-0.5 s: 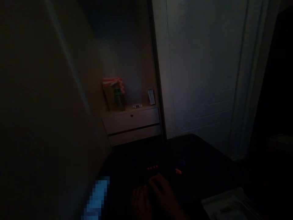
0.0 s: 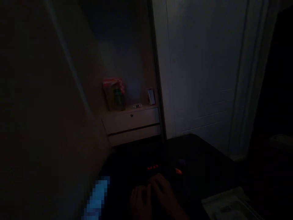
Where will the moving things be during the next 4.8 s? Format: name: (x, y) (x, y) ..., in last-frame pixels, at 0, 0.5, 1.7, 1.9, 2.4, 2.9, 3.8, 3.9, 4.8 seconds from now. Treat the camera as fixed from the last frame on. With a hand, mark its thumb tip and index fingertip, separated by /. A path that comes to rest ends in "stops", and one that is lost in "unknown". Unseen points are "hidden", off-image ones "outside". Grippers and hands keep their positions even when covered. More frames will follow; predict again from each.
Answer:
left hand: (149, 187)/(148, 191) (147, 187)/(145, 185) (147, 187)/(146, 183) (145, 188)/(145, 182) (148, 187)/(145, 185) (146, 187)/(146, 181) (147, 188)/(146, 184) stops

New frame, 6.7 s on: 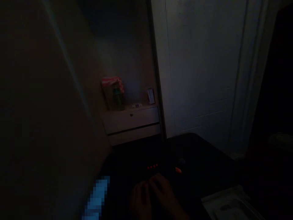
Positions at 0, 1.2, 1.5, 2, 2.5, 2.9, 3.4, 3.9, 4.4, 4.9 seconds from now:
small piece of red clay: (146, 183) (147, 189) (147, 190) (147, 187) (147, 184) (147, 182) (147, 186) (150, 183) (151, 181) (147, 184)
right hand: (150, 180)/(148, 184) (147, 201)/(141, 194) (146, 191)/(144, 190) (148, 187)/(146, 189) (150, 186)/(149, 188) (150, 182)/(149, 185) (148, 184)/(149, 188) (151, 179)/(149, 178) (152, 178)/(150, 175) (150, 183)/(151, 184)

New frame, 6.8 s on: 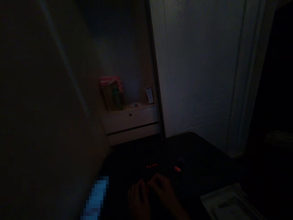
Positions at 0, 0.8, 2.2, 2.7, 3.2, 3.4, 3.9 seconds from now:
right hand: (148, 180)/(150, 186) (154, 175)/(149, 174) (151, 178)/(150, 179) (153, 176)/(149, 177) (150, 182)/(154, 184) (151, 180)/(151, 180) (152, 176)/(149, 180)

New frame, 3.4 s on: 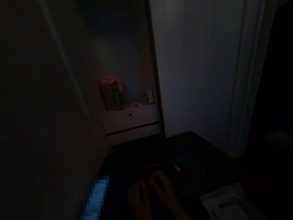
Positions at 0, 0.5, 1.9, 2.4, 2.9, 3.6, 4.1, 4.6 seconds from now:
right hand: (151, 180)/(151, 181) (152, 176)/(149, 180) (150, 183)/(149, 182) (150, 178)/(150, 185) (148, 185)/(150, 184) (152, 175)/(150, 188) (149, 181)/(151, 183) (150, 178)/(148, 182)

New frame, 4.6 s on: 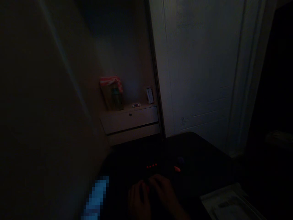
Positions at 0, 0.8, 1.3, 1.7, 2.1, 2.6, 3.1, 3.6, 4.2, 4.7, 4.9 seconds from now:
right hand: (151, 178)/(148, 182) (150, 179)/(148, 180) (150, 182)/(148, 176) (148, 184)/(150, 185) (148, 182)/(151, 184) (151, 178)/(148, 179) (149, 183)/(151, 184) (153, 176)/(149, 175) (149, 180)/(151, 184) (154, 175)/(149, 175) (152, 176)/(149, 178)

